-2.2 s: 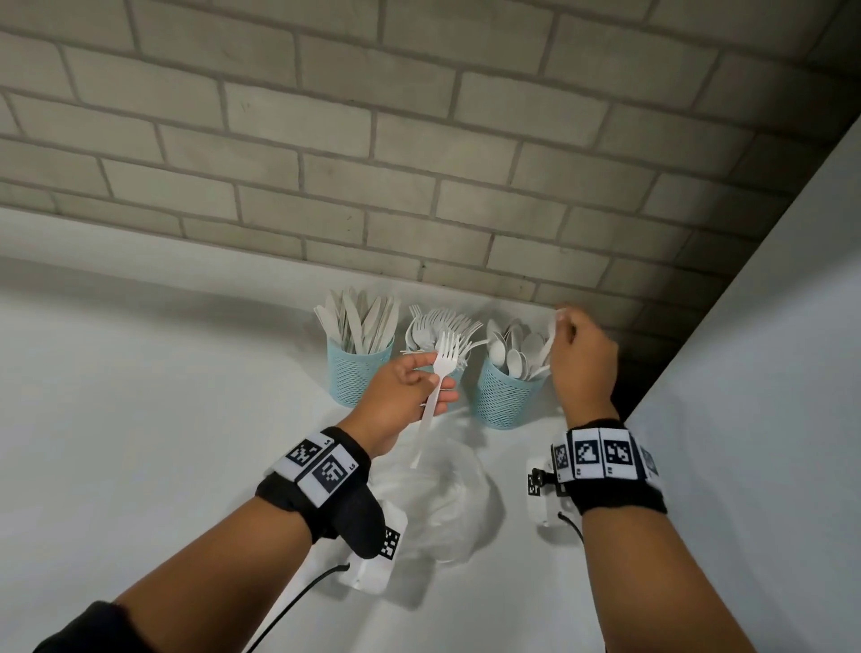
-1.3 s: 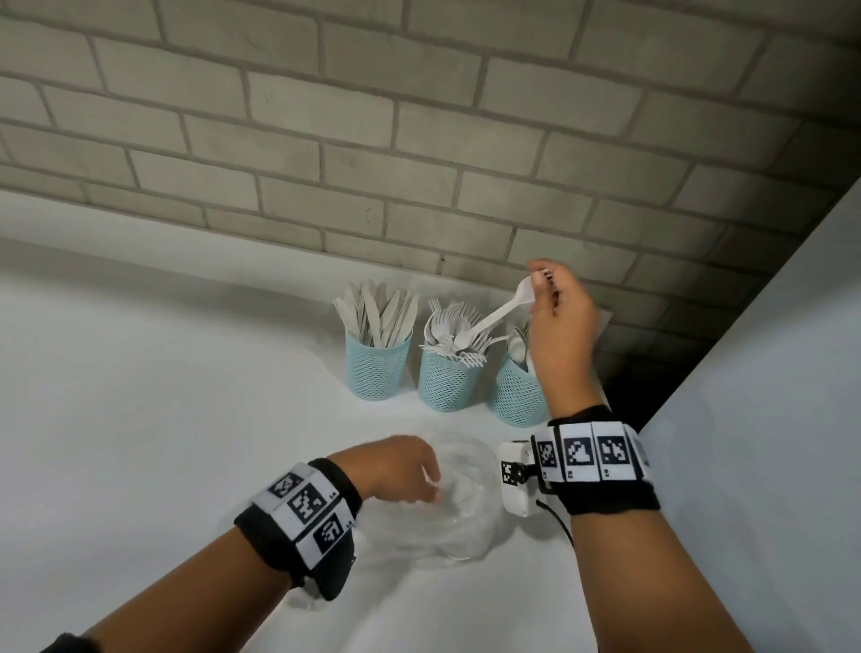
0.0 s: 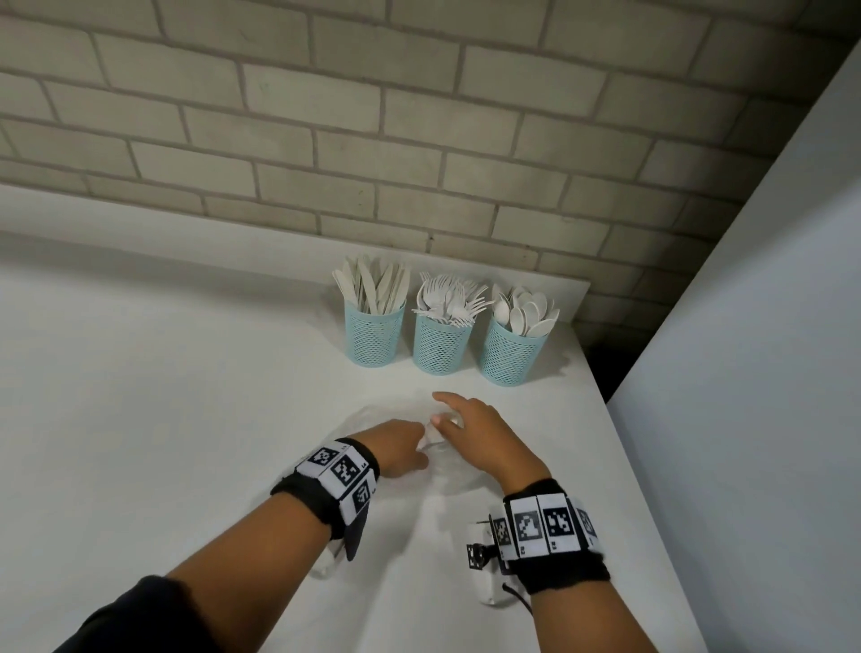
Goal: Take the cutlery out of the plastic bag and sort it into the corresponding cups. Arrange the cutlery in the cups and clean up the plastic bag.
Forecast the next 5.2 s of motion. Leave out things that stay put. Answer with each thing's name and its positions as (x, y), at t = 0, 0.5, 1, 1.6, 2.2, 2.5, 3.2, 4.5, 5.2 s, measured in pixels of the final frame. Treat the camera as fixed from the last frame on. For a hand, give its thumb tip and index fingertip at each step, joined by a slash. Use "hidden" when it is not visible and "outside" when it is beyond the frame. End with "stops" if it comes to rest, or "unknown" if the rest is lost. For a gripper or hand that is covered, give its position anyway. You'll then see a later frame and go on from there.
clear plastic bag: (424, 455) (428, 460) (428, 450) (354, 383) stops
white plastic spoon: hidden (430, 432) (391, 416) (409, 367) (395, 369) (406, 347) (428, 362) (513, 301) hidden
white plastic knife: hidden (436, 435) (400, 407) (419, 374) (437, 373) (450, 373) (425, 384) (370, 267) hidden
left hand: (428, 449)/(420, 437) (419, 461)/(412, 457) (408, 424)/(405, 423) (425, 361)/(439, 365) (415, 361)/(435, 361) (414, 329)/(432, 342) (445, 349)/(450, 350) (367, 247)/(378, 240) (376, 325)/(318, 273)
right hand: (430, 419)/(430, 397) (457, 415)/(462, 396) (474, 409)/(481, 435) (448, 341)/(465, 307) (453, 327)/(458, 303) (472, 316)/(472, 306) (438, 322)/(443, 313) (514, 302)/(513, 284) (356, 318)/(394, 290)

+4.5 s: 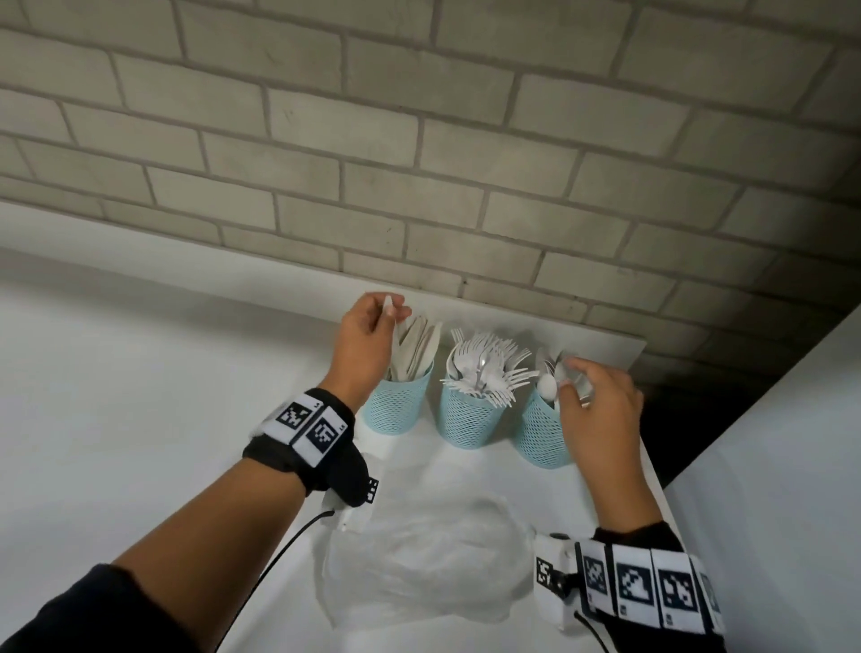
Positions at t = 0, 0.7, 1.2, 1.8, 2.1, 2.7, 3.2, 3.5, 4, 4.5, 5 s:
bunch of white plastic knives: (410, 350) (410, 350) (385, 350) (386, 341) (394, 343) (371, 345) (383, 347) (383, 341) stops
left hand: (389, 305)/(403, 299) (394, 397)/(331, 325) (395, 387)/(395, 344) (404, 417)/(383, 357) (402, 418)/(382, 355) (402, 413)/(385, 355) (406, 415)/(382, 354) (409, 414)/(386, 353) (403, 408)/(385, 359) (384, 405)/(359, 383) (468, 431)/(449, 396)
right hand: (564, 383)/(562, 359) (370, 392)/(418, 354) (346, 378)/(436, 334) (369, 329)/(380, 323) (383, 319)/(419, 297) (344, 340)/(367, 332) (367, 312)/(425, 288) (358, 331)/(442, 289) (365, 311)/(438, 285) (485, 286)/(522, 269) (498, 394)/(514, 408)

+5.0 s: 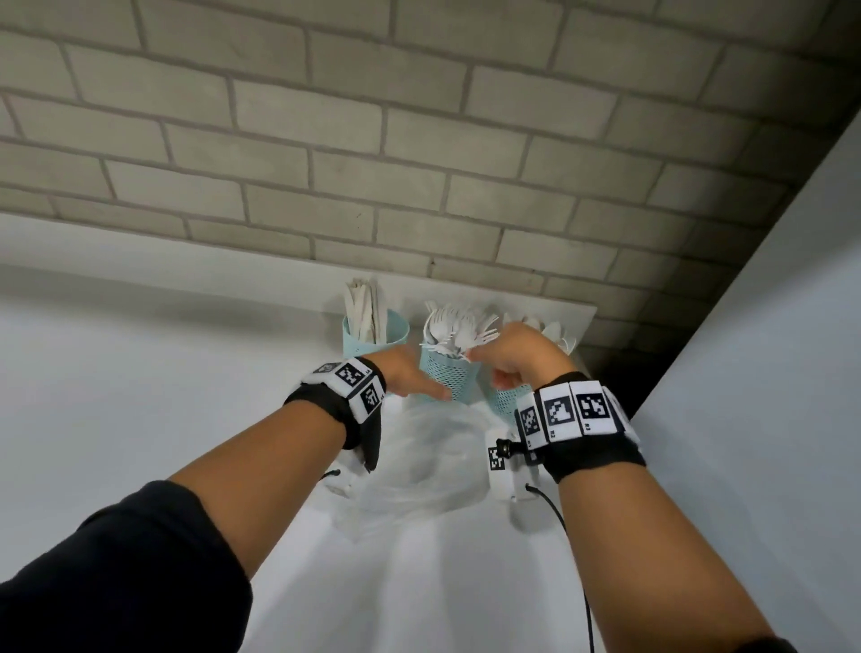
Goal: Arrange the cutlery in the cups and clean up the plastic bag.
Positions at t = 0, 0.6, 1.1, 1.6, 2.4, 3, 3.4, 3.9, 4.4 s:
bunch of white plastic forks: (457, 330) (455, 327) (455, 330) (451, 328) (448, 329) (458, 330) (448, 331) (452, 335) (438, 327)
left hand: (448, 388)/(428, 363) (473, 370)/(441, 333) (477, 388)/(452, 342) (463, 366)/(447, 354) (463, 383)/(434, 340) (470, 385)/(440, 335) (468, 386)/(440, 327) (476, 390)/(442, 334) (471, 388)/(445, 342)
right hand: (472, 352)/(488, 361) (427, 331)/(488, 303) (460, 287)/(473, 283) (424, 335)/(443, 333) (459, 335)/(463, 323) (429, 350)/(474, 337) (434, 314)/(475, 283) (471, 283)/(466, 317) (418, 343)/(431, 304)

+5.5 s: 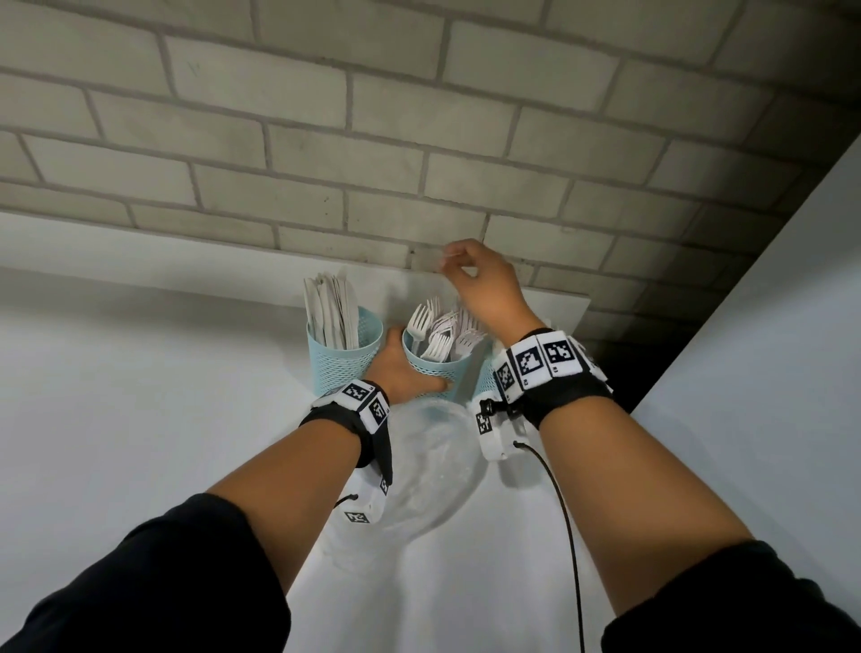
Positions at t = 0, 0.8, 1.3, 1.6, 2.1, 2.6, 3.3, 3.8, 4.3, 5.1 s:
clear plastic bag: (420, 478) (420, 478) (420, 478) (420, 478) (420, 478) (420, 478) (420, 478) (420, 478) (420, 478) (367, 502)
bunch of white plastic spoons: hidden (532, 346) (526, 337) (519, 331) (528, 347) (515, 339) (532, 337) (515, 334) (532, 342) (532, 342)
left hand: (448, 388)/(412, 334) (513, 409)/(486, 405) (545, 396)/(486, 344) (541, 398)/(516, 354) (546, 403)/(505, 359) (539, 399)/(512, 361) (537, 399)/(501, 349) (535, 395)/(495, 345) (492, 398)/(476, 398) (330, 407)/(301, 432)
right hand: (443, 258)/(441, 255) (505, 359)/(579, 310) (498, 359)/(567, 296) (485, 349)/(522, 294) (532, 305)/(560, 283) (491, 361)/(506, 296) (518, 313)/(535, 301) (499, 318)/(508, 305) (571, 276)/(574, 269) (385, 415)/(388, 406)

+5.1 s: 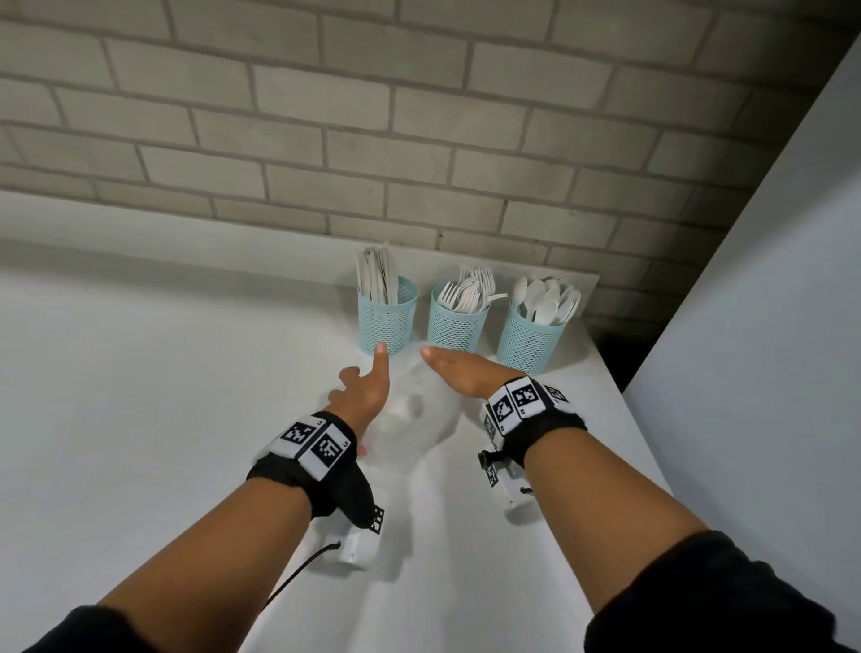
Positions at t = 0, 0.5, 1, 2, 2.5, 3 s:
clear plastic bag: (410, 415) (444, 430) (448, 389) hidden hidden (465, 396)
left hand: (381, 339)/(355, 370) (412, 335)/(403, 336) (420, 324)/(416, 338) (444, 318)/(457, 335) (454, 323)/(450, 340) (447, 312)/(444, 330)
right hand: (423, 349)/(424, 350) (445, 338)/(425, 386) (463, 328)/(444, 374) (452, 314)/(435, 349) (475, 314)/(435, 340) (453, 312)/(419, 355)

